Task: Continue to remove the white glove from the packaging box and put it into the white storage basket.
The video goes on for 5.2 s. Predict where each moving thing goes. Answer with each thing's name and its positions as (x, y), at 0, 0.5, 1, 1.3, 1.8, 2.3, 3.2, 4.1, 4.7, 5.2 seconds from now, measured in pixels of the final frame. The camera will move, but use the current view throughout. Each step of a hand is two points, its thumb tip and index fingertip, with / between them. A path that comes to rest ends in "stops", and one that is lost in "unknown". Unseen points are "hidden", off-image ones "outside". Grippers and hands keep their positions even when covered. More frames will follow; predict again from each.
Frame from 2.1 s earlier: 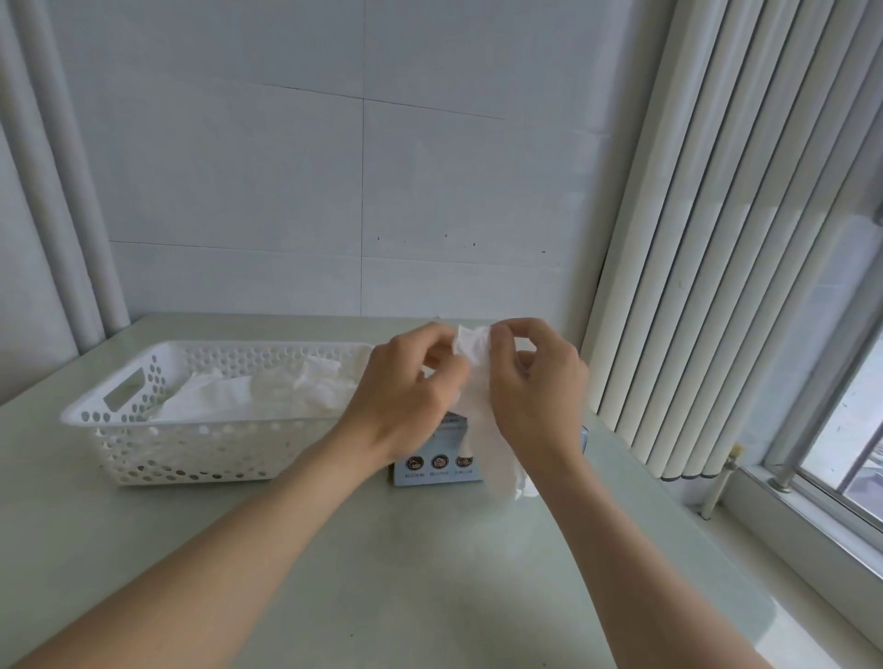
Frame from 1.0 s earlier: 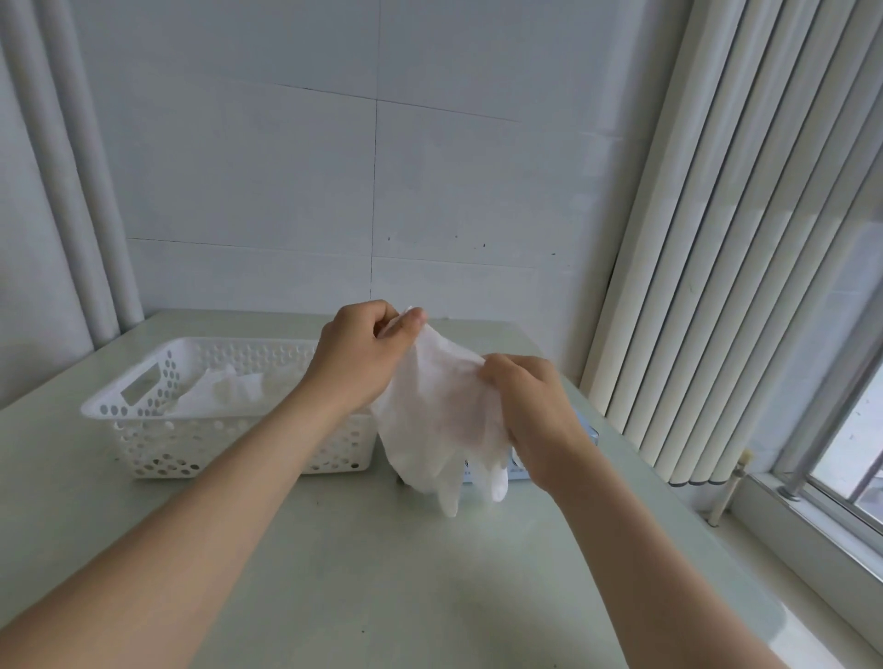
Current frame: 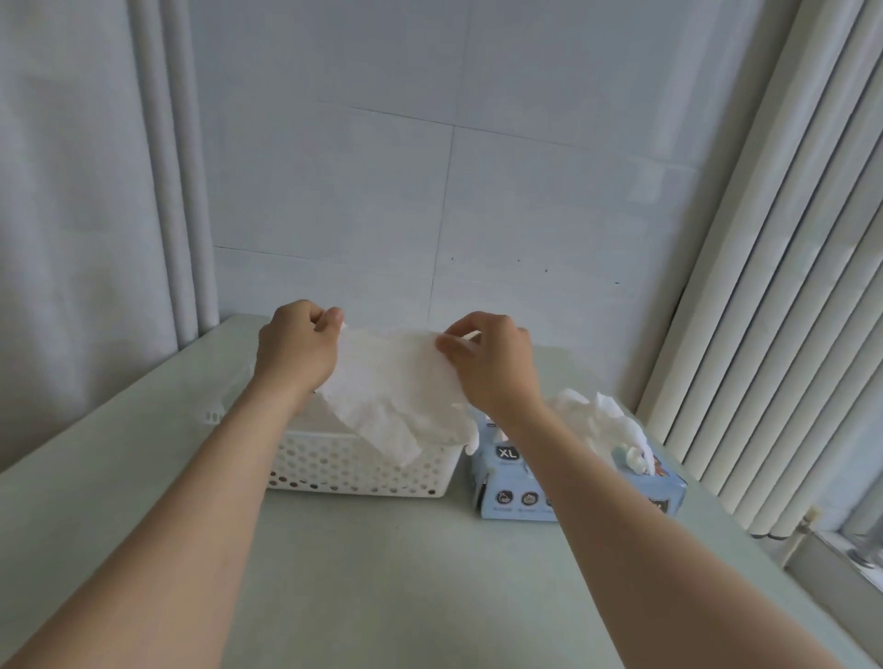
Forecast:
white disposable glove: (395, 389) (358, 410) (387, 417) (422, 421) (422, 421) (422, 421) (422, 421) (422, 421) hidden hidden
white disposable glove: hidden hidden hidden hidden (560, 432) (577, 414) (584, 405) (520, 439) (492, 413) (417, 393)
left hand: (332, 308)/(329, 335) (296, 342)/(284, 333) (351, 413)/(365, 418) (366, 375)/(398, 380) (514, 415)/(505, 433) (529, 415)/(522, 417) (580, 387)/(568, 410) (505, 340)/(492, 374) (455, 310)/(465, 337) (360, 309)/(355, 332)
right hand: (445, 332)/(448, 337) (410, 369)/(402, 353) (414, 428)/(393, 411) (449, 385)/(426, 377) (547, 423)/(548, 413) (609, 380)/(601, 383) (628, 356)/(614, 369) (548, 432)/(572, 451) (545, 413)/(528, 418) (477, 344)/(480, 338)

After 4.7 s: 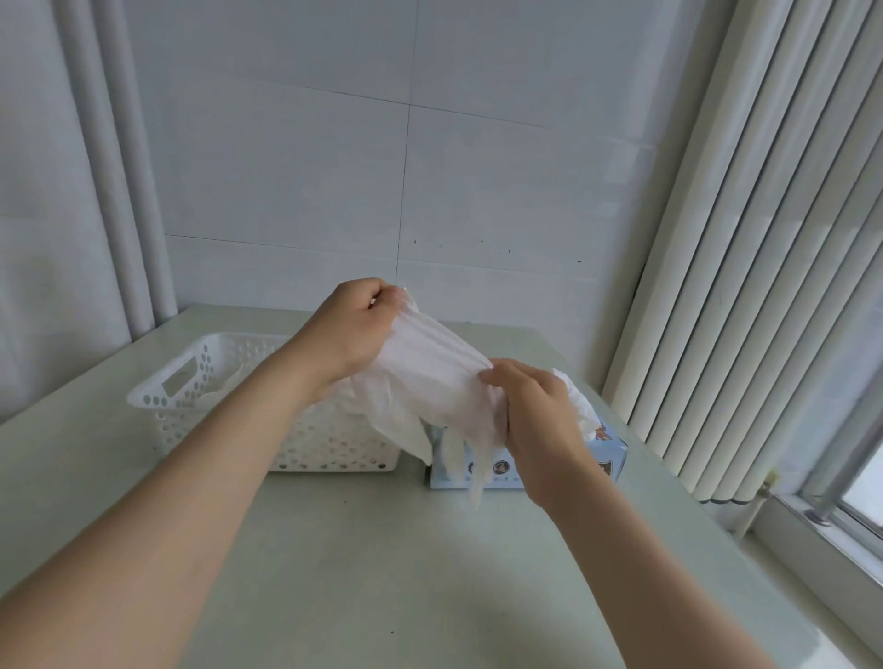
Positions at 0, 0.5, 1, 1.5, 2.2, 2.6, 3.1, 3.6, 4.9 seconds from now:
white disposable glove: (430, 383) (351, 367) (298, 376) (312, 394) (308, 387) stops
white disposable glove: hidden hidden hidden hidden hidden (505, 409) (535, 380) (534, 407) (533, 380)
left hand: (395, 284)/(407, 312) (303, 288)/(301, 311) (232, 324)/(230, 326) (306, 392)/(311, 386) (384, 339)/(400, 356) (484, 410)/(463, 418) (495, 411)/(476, 422) (526, 414)/(501, 392) (485, 323)/(509, 344)
right hand: (486, 383)/(471, 389) (420, 318)/(424, 313) (354, 343)/(362, 319) (365, 410)/(337, 368) (514, 374)/(493, 355) (512, 389)/(511, 390) (579, 336)/(559, 359) (557, 337)/(559, 362) (561, 329)/(537, 352)

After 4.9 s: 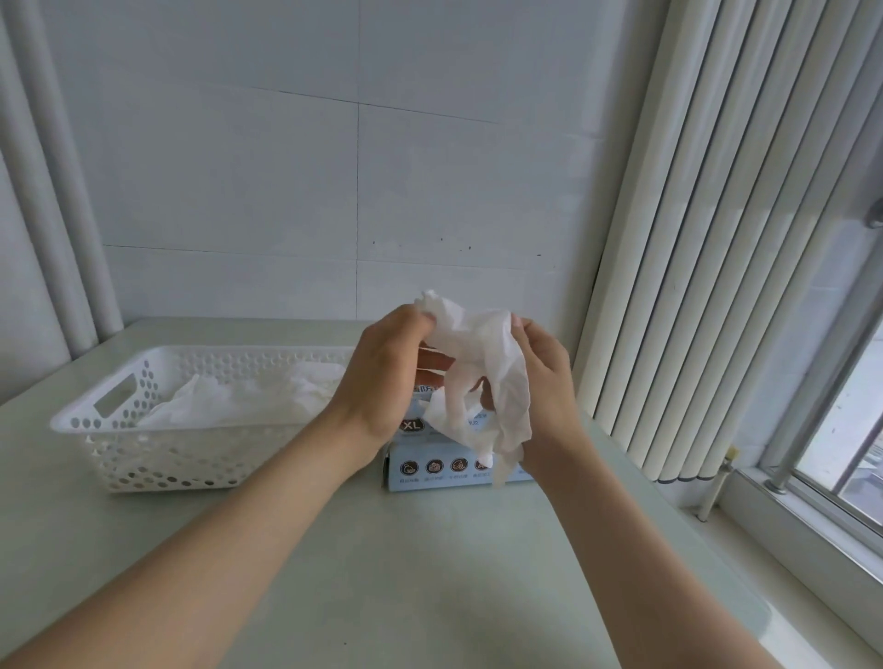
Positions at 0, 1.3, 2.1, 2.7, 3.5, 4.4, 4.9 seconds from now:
white disposable glove: (481, 375) (432, 409) (378, 383) (290, 351) (263, 405) (254, 396) (254, 396)
white disposable glove: hidden hidden hidden hidden hidden (462, 413) (495, 370)
left hand: (429, 321)/(456, 340) (382, 316)/(397, 339) (328, 280)/(315, 304) (214, 296)/(232, 309) (248, 410)/(267, 407) (421, 405)/(417, 411) (429, 405)/(433, 403)
right hand: (508, 322)/(486, 346) (454, 353)/(476, 398) (428, 375)/(419, 388) (347, 331)/(350, 322) (275, 416)/(288, 396) (444, 402)/(446, 395) (518, 326)/(515, 340)

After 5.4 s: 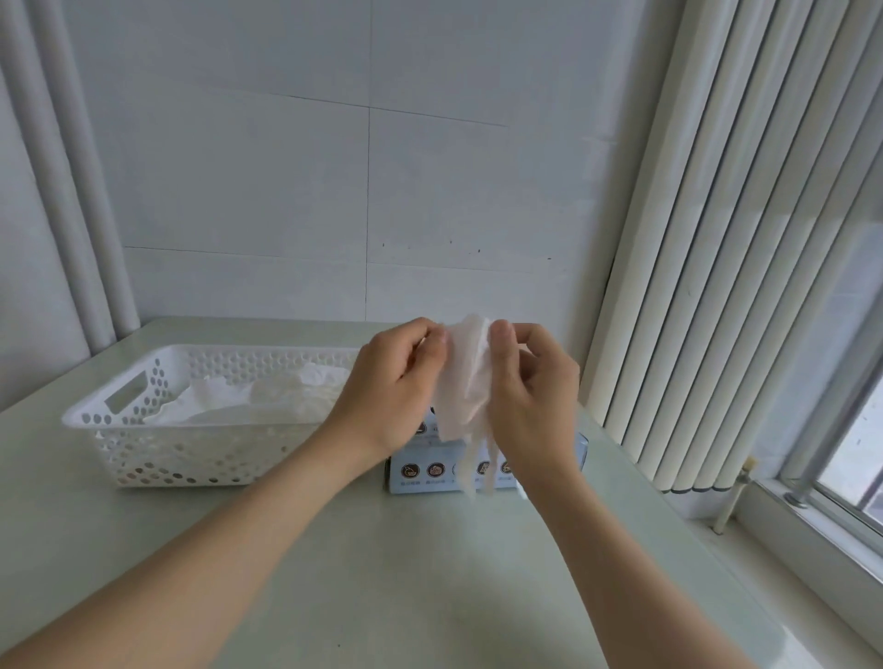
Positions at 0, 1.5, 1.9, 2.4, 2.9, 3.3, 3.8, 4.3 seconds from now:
white disposable glove: (466, 389) (390, 435) (383, 423) (372, 380) (302, 368) (278, 392) (290, 402) (281, 395)
left hand: (441, 331)/(438, 373) (418, 336)/(406, 351) (378, 315)/(380, 334) (324, 277)/(328, 296) (219, 304)/(212, 328) (188, 360)/(168, 337) (288, 419)/(289, 383) (301, 344)/(315, 347)
right hand: (504, 325)/(489, 357) (462, 404)/(431, 374) (423, 413)/(419, 415) (430, 366)/(412, 357) (349, 337)/(347, 341) (342, 353)/(338, 337) (310, 419)/(305, 393) (353, 378)/(317, 374)

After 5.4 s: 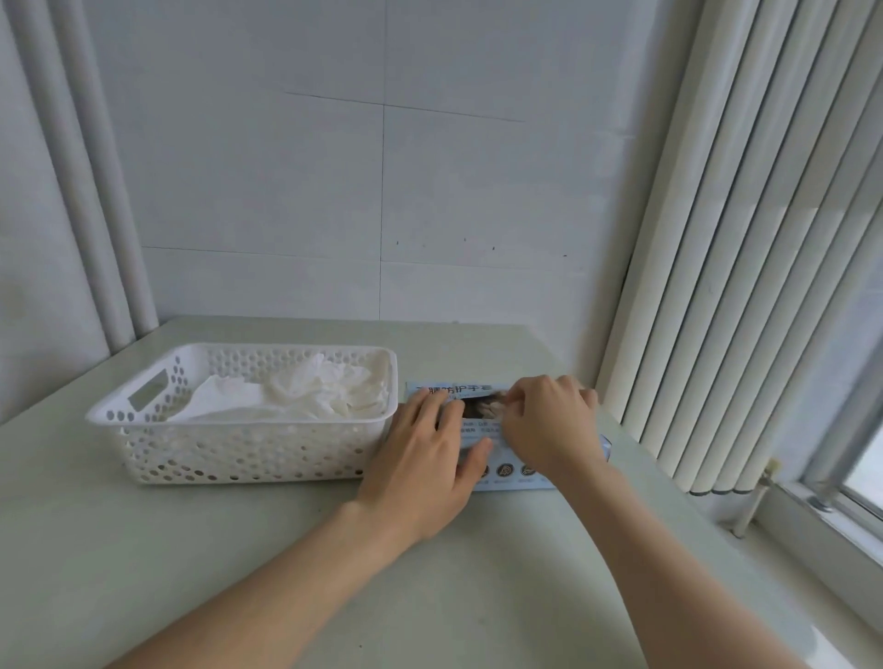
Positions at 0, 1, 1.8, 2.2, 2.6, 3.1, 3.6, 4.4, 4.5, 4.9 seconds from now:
white disposable glove: (497, 406) (514, 399) (498, 401) (490, 401) (522, 395) (515, 403) (509, 398) (509, 408) (525, 403) (536, 391)
left hand: (484, 437)/(456, 410) (486, 450)/(464, 408) (495, 449)/(464, 371) (493, 424)/(471, 416) (486, 427)/(483, 411) (492, 425)/(477, 380) (511, 391)/(510, 377) (470, 402)/(499, 416) (499, 396)/(493, 432) (493, 400)/(484, 422)
right hand: (528, 400)/(511, 404) (526, 379)/(536, 367) (519, 402)/(513, 393) (497, 383)/(490, 381) (536, 351)/(531, 362) (554, 353)/(536, 350) (528, 395)/(515, 399) (538, 391)/(525, 392) (544, 382)/(531, 381) (583, 353)/(567, 350)

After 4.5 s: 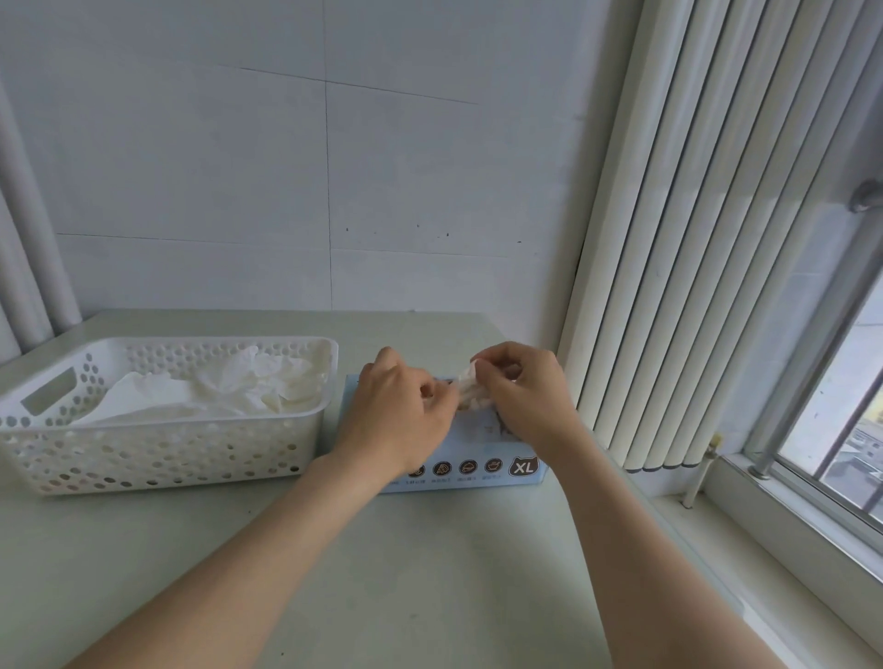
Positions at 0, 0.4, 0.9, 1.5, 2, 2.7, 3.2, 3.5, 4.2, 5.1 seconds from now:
white disposable glove: (468, 389) (479, 376) (469, 390) (455, 379) (450, 383) (487, 377) (505, 376) (519, 359) (503, 390) (369, 366)
left hand: (441, 383)/(435, 421) (435, 387)/(428, 410) (454, 378)/(450, 374) (458, 358)/(469, 348) (427, 390)/(441, 358) (489, 414)/(443, 409) (504, 455)/(475, 399) (507, 447)/(476, 396) (421, 343)/(454, 329) (326, 298)/(348, 273)
right hand: (488, 367)/(475, 367) (526, 336)/(510, 334) (472, 371)/(462, 346) (469, 350)/(462, 345) (462, 384)/(454, 368) (539, 329)/(522, 329) (573, 328)/(556, 329) (612, 311)/(591, 307) (537, 297)/(511, 297) (393, 286)/(389, 285)

